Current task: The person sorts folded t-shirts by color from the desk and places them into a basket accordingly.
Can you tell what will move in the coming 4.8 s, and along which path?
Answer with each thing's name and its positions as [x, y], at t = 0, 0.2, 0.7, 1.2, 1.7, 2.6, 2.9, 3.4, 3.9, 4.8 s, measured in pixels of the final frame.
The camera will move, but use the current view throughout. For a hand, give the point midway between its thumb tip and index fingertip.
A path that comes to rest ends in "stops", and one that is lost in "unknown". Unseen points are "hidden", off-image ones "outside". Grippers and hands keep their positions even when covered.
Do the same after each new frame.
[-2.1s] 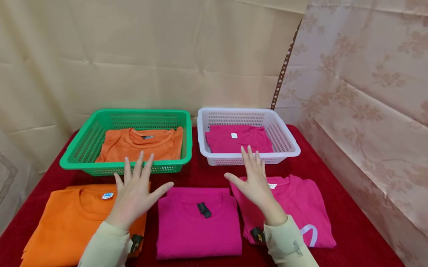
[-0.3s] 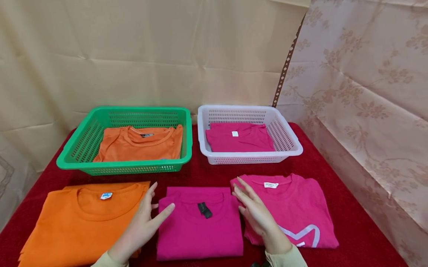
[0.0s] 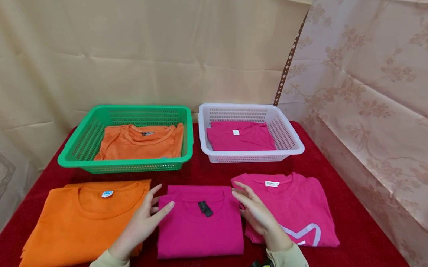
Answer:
plain magenta t-shirt with black tag: [201, 221] [201, 221] [201, 221] [200, 221] [201, 222] [209, 213] [213, 204] [221, 181] [231, 144] [246, 120]
left hand: [167, 193] [169, 195] [175, 204] [176, 207] [180, 212] [185, 202] [188, 192] [197, 169] [206, 136] [222, 119]
right hand: [234, 187] [232, 190] [227, 197] [223, 204] [223, 204] [232, 193] [237, 184] [248, 161] [257, 129] [269, 105]

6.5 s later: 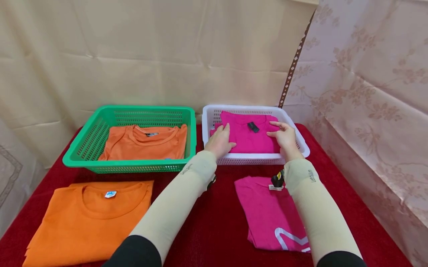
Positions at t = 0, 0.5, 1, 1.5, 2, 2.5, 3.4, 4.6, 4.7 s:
left hand: [233, 133] [233, 133] [232, 133] [235, 129] [241, 135] [243, 147] [254, 176] [258, 204] [257, 205]
right hand: [270, 127] [269, 128] [269, 131] [272, 125] [274, 136] [280, 151] [296, 173] [327, 196] [330, 196]

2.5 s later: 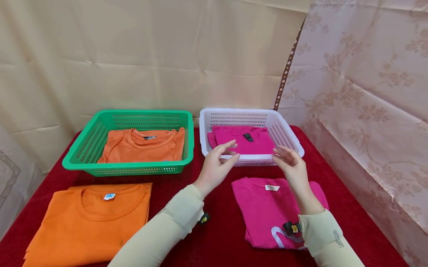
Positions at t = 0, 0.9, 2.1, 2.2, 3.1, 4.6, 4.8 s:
left hand: [238, 148] [249, 176] [254, 204] [253, 204] [251, 205] [259, 209] [260, 209]
right hand: [275, 152] [290, 172] [320, 194] [323, 195] [328, 201] [307, 205] [305, 204]

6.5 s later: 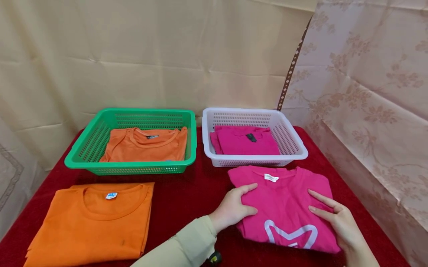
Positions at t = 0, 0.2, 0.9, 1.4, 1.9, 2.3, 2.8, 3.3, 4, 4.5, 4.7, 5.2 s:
pink t-shirt with star print: [284, 208] [283, 204] [281, 190] [275, 177] [270, 166] [267, 161] [268, 149] [267, 137] [259, 131] [254, 131] [252, 131] [248, 134]
left hand: [259, 198] [256, 193] [251, 179] [246, 164] [240, 153] [240, 146] [242, 138] [234, 128] [228, 124] [226, 126] stops
right hand: [309, 197] [308, 193] [311, 179] [306, 165] [302, 154] [297, 147] [295, 135] [293, 124] [283, 119] [277, 121] [275, 123] [270, 124]

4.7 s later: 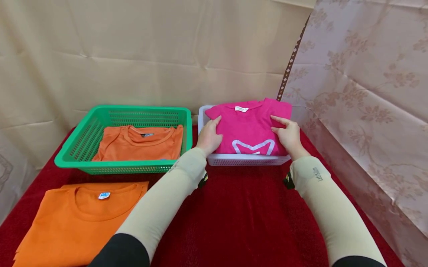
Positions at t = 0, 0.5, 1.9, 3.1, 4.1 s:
pink t-shirt with star print: [249, 130] [246, 133] [247, 140] stops
left hand: [221, 124] [222, 127] [228, 132] [221, 141] [195, 174]
right hand: [273, 122] [268, 123] [267, 127] [239, 147] [206, 172]

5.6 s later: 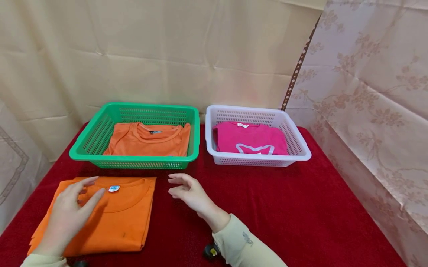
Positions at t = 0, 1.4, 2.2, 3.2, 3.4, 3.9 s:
left hand: [101, 184] [76, 189] [79, 199] stops
right hand: [170, 183] [150, 193] [137, 195] [134, 203] stops

